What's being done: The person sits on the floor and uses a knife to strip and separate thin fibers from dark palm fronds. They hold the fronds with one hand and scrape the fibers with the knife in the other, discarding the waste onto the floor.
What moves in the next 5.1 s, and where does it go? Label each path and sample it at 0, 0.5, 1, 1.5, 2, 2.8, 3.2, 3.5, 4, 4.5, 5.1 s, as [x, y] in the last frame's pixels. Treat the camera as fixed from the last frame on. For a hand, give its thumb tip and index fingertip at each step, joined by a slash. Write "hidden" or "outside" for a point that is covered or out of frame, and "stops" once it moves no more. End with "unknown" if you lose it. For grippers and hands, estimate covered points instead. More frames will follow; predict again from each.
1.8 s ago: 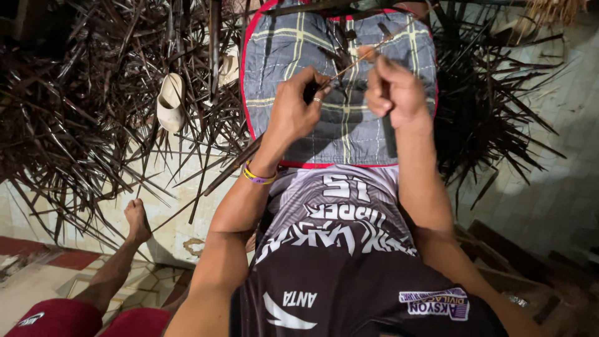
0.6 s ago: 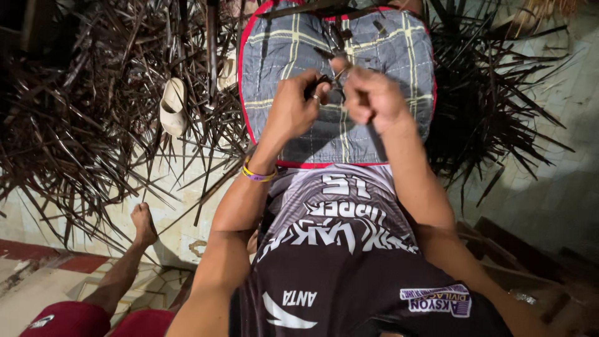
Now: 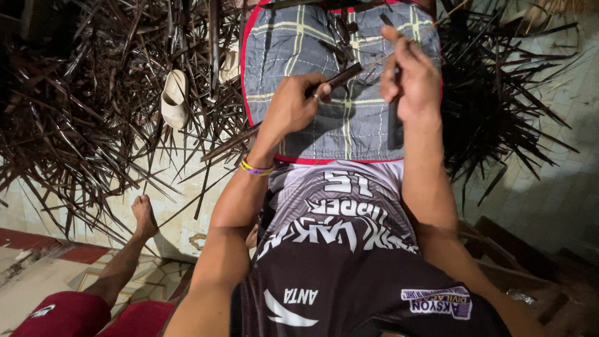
black-handled knife: [394, 95] [356, 108] [360, 108] [364, 110] [368, 106] [368, 100] [372, 104] [374, 106] [373, 105] [394, 88] [360, 99]
dark palm frond with thin pale midrib: [318, 89] [318, 77] [320, 77] [327, 83] [332, 81] [331, 79] [336, 81] [340, 84] [335, 82] [314, 83] [325, 77]
left hand: [328, 86]/[328, 102] [324, 72]/[327, 79] [335, 78]/[333, 82] [339, 86]/[333, 91] [342, 87]/[342, 88] [347, 76]/[349, 85] [350, 77]/[352, 88] [353, 82]/[349, 95] [347, 78]/[355, 78] [322, 80]/[326, 88] [334, 70]/[338, 85]
right hand: [402, 41]/[384, 30] [341, 82]/[336, 89] [343, 83]/[341, 90] [347, 88]/[348, 91] [351, 83]/[351, 79] [358, 79]/[349, 61] [365, 83]/[361, 75] [363, 81]/[364, 74] [363, 82]/[355, 82] [406, 40]/[397, 67] [355, 76]/[349, 77]

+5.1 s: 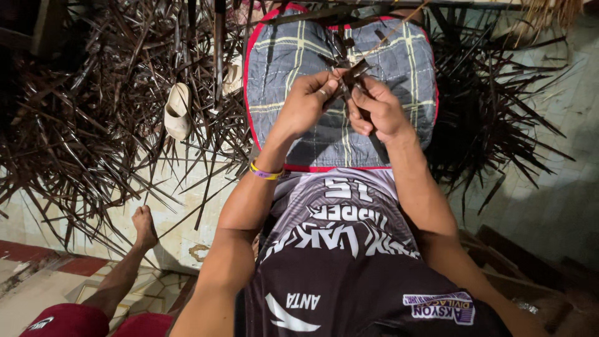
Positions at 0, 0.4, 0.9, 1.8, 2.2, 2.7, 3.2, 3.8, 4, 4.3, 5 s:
black-handled knife: [359, 109] [359, 115] [362, 119] [358, 116] [374, 119] [362, 121] [377, 115] [388, 112] [413, 104] [354, 128] [359, 121]
dark palm frond with thin pale midrib: [326, 88] [320, 99] [322, 95] [320, 97] [315, 100] [317, 100] [312, 103] [305, 106] [299, 114] [311, 104] [302, 107]
left hand: [334, 82]/[338, 96] [329, 88]/[328, 103] [334, 89]/[337, 95] [328, 99]/[335, 95] [323, 102]/[327, 93] [317, 107]/[329, 83] [323, 105]/[330, 104] [319, 105]/[328, 112] [314, 113]/[320, 122] [316, 109]/[329, 101] [315, 92]/[325, 91]
right hand: [354, 87]/[348, 88] [348, 101]/[338, 93] [354, 89]/[341, 91] [350, 92]/[344, 96] [362, 79]/[366, 98] [355, 84]/[353, 110] [367, 72]/[365, 95] [382, 75]/[371, 55] [418, 61]/[412, 42] [342, 105]/[325, 91] [343, 91]/[329, 74]

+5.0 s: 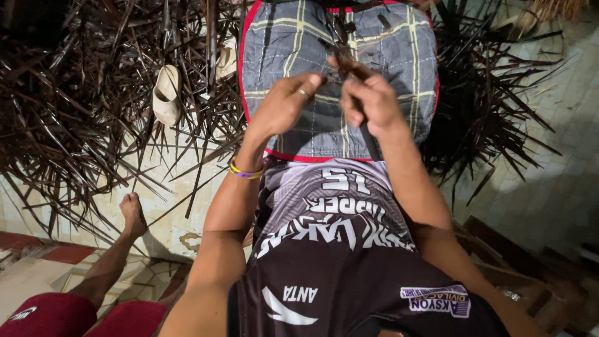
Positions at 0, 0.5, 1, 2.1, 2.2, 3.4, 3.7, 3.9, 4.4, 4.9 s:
black-handled knife: [360, 110] [401, 71] [361, 106] [367, 111] [368, 109] [366, 103] [367, 108] [367, 108] [384, 112] [362, 115]
dark palm frond with thin pale midrib: [301, 94] [297, 71] [317, 79] [330, 99] [331, 99] [323, 81] [330, 93] stops
left hand: [317, 78]/[326, 77] [306, 64]/[318, 66] [335, 78]/[328, 89] [354, 103]/[348, 110] [355, 105]/[349, 114] [342, 76]/[340, 85] [346, 92]/[346, 100] [345, 93]/[345, 103] [347, 92]/[352, 96] [340, 83]/[341, 98]
right hand: [346, 78]/[331, 59] [373, 72]/[395, 64] [351, 87]/[350, 94] [353, 97]/[355, 89] [354, 99]/[360, 87] [356, 87]/[355, 91] [355, 93]/[361, 88] [356, 93]/[362, 88] [382, 75]/[365, 59] [355, 90]/[340, 77]

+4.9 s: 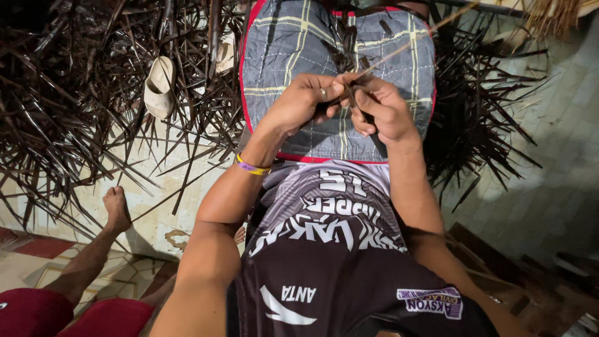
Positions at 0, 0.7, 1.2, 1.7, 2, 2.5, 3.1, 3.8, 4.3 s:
black-handled knife: [363, 117] [400, 108] [367, 112] [402, 121] [381, 118] [364, 115] [362, 114] [368, 109] [368, 117]
dark palm frond with thin pale midrib: [329, 94] [320, 100] [322, 93] [306, 93] [317, 89] [325, 85] stops
left hand: [344, 84]/[344, 99] [337, 96]/[335, 109] [336, 84]/[337, 102] [312, 88]/[318, 96] [331, 89]/[327, 88] [338, 83]/[329, 93] [338, 88]/[339, 96] [343, 86]/[342, 97] [342, 85]/[351, 82]
right hand: [358, 92]/[343, 78] [405, 69]/[389, 57] [359, 81]/[350, 95] [408, 76]/[395, 61] [374, 70]/[366, 80] [349, 96]/[349, 99] [353, 99]/[356, 97] [356, 85]/[360, 83] [360, 85]/[353, 88]

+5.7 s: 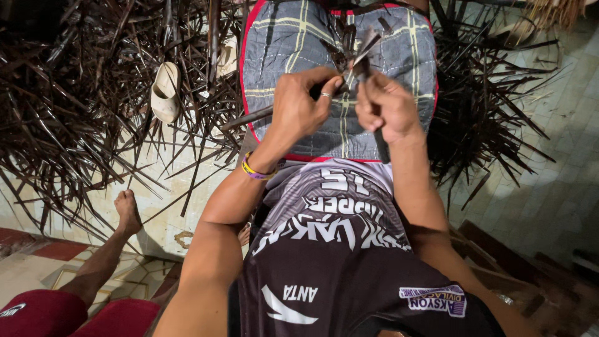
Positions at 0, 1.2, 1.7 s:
right hand: [368, 82]/[353, 68] [354, 88]/[353, 95] [355, 84]/[352, 92]

